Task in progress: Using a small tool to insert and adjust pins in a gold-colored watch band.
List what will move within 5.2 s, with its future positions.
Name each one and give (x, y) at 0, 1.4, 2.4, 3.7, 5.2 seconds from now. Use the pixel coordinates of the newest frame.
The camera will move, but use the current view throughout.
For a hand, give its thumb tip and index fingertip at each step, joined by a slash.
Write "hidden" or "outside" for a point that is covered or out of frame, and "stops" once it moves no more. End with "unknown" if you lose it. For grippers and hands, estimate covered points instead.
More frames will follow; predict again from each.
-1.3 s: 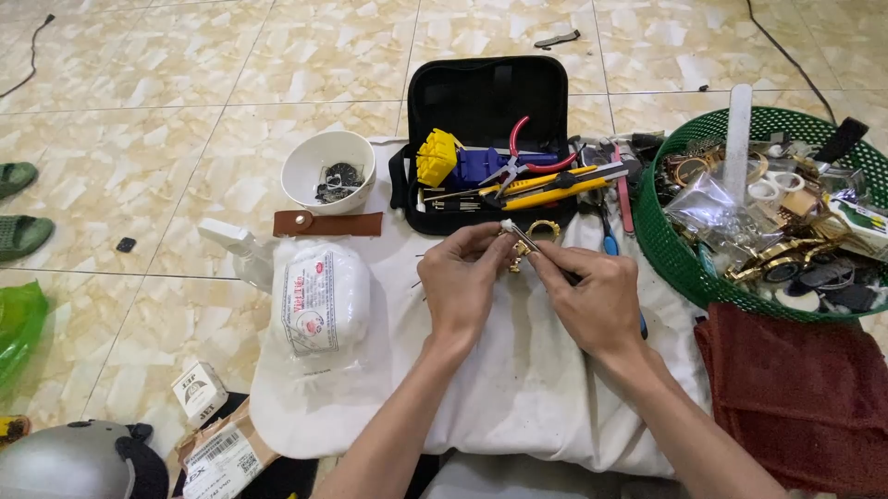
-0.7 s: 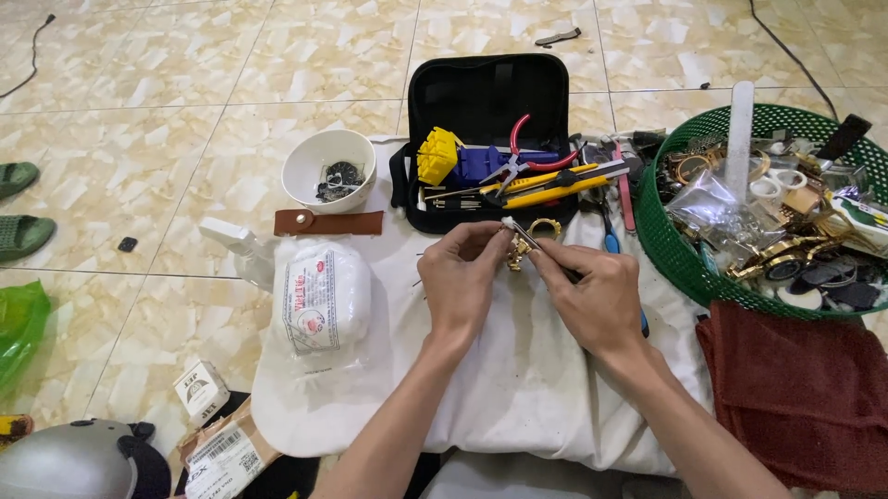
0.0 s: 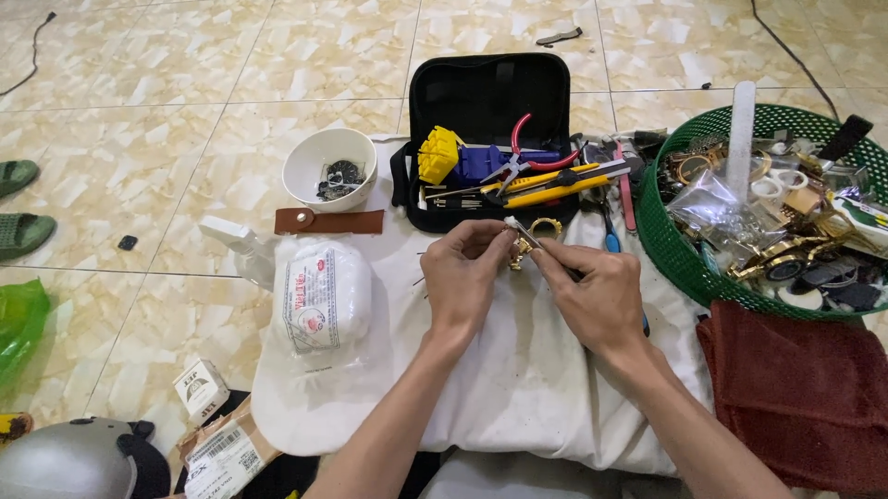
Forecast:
metal tweezers: (536, 245) (536, 245) (548, 243) (537, 250) (559, 221)
small white cotton wad: (509, 220) (507, 221) (518, 215) (461, 213) hidden
left hand: (515, 237)/(511, 226) (515, 240)/(512, 232) (506, 228)/(505, 223) (469, 219)/(463, 208) (686, 223)/(709, 212)
right hand: (541, 252)/(536, 235) (540, 250)/(535, 234) (555, 244)/(548, 229) (538, 253)/(535, 239) (571, 242)/(569, 256)

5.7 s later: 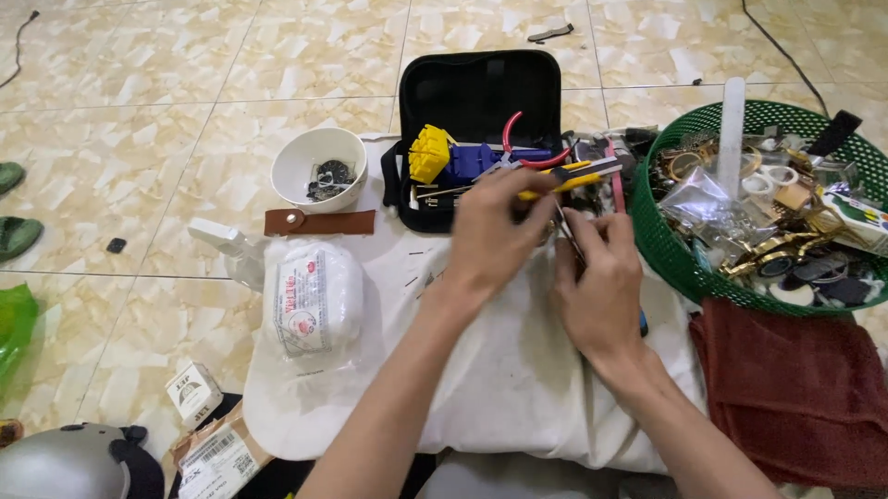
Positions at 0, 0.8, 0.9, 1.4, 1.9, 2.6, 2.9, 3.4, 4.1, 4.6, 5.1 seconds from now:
gold watch band: (505, 248) (509, 247) (509, 247) (506, 253) (498, 255) (497, 258) (495, 260) (491, 261) (491, 263) (490, 256) (489, 263)
metal tweezers: (570, 237) (557, 217) (549, 212) stops
left hand: (556, 203)/(560, 189) (519, 267)/(515, 227) (521, 269)/(515, 226) (516, 272)/(513, 242) (510, 277)/(504, 234) (502, 278)/(503, 248) (498, 278)/(501, 248) (494, 275)/(501, 252) (501, 276)/(503, 254) (506, 265)/(505, 261) (505, 276)/(509, 256)
right hand: (567, 240)/(565, 218) (551, 240)/(543, 216) (541, 237)/(538, 211) (546, 234)/(547, 220) (527, 265)/(520, 244) (529, 265)/(517, 251) (537, 266)/(518, 250) (529, 267)/(516, 259) (532, 255)/(513, 250) (517, 256)/(512, 240) (530, 256)/(519, 245)

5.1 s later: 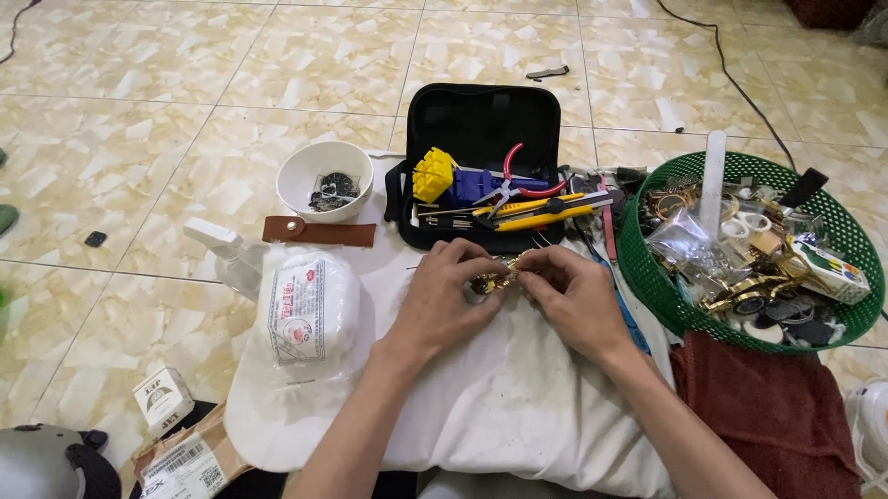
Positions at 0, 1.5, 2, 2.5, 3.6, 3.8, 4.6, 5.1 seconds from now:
gold watch band: (491, 280) (468, 279) stops
left hand: (501, 294)/(505, 275) (497, 290)/(499, 268) (497, 283)/(501, 270) (500, 286)/(498, 269) (502, 290)/(499, 269) (504, 287)/(502, 264) (504, 292)/(502, 259) (505, 293)/(505, 255)

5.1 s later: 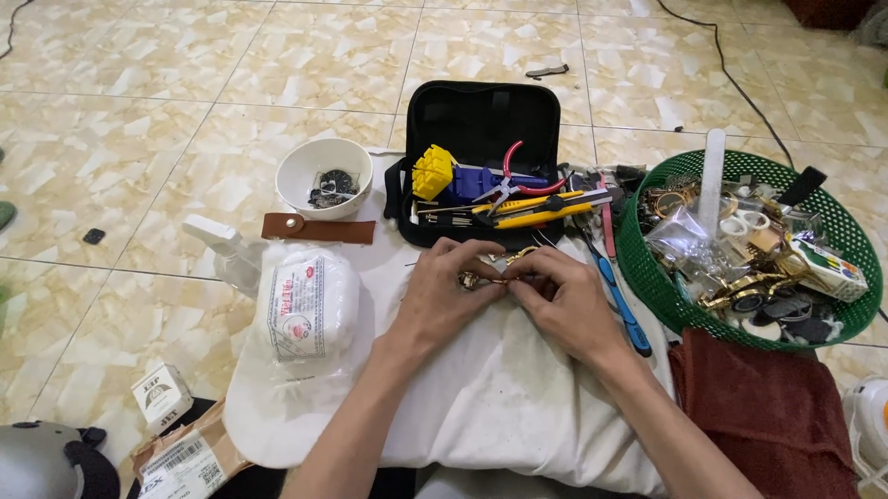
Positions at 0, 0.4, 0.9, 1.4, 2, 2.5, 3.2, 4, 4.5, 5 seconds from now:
small gold band link: (504, 281) (500, 281) (498, 284) (496, 285) (499, 283) (498, 284) (508, 272) (517, 294) (511, 287) (505, 283)
thin metal watch pin: (409, 265) (409, 265) hidden hidden hidden (419, 259) (506, 259) hidden hidden hidden
left hand: (504, 292)/(504, 254) (499, 296)/(503, 242) (443, 238)/(451, 231) (383, 212)/(397, 211) (405, 265)/(416, 248) (401, 258)/(417, 248) (497, 275)/(508, 243) (490, 303)/(495, 291) (491, 286)/(494, 287) (495, 286)/(490, 286)
right hand: (516, 288)/(504, 276) (514, 288)/(506, 275) (507, 293)/(503, 276) (506, 287)/(501, 276) (511, 284)/(503, 273) (511, 283)/(503, 272) (516, 280)/(509, 263) (534, 293)/(525, 279) (522, 291)/(518, 283) (516, 285)/(513, 276)

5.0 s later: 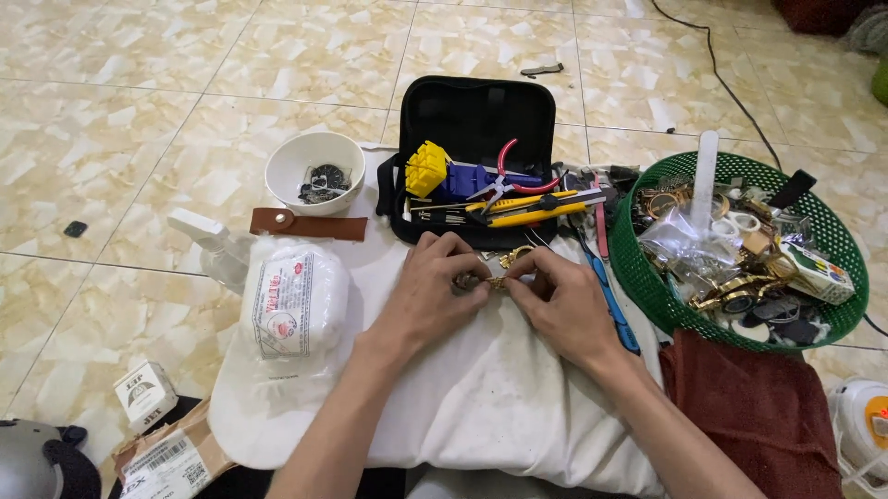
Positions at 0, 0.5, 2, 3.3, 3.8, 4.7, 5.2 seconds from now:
right hand: (510, 285)/(507, 275) (514, 285)/(506, 278) (511, 267)/(506, 258) (507, 275)/(508, 260) (505, 277)/(496, 264) (503, 275)/(485, 268) (501, 278)/(484, 270)

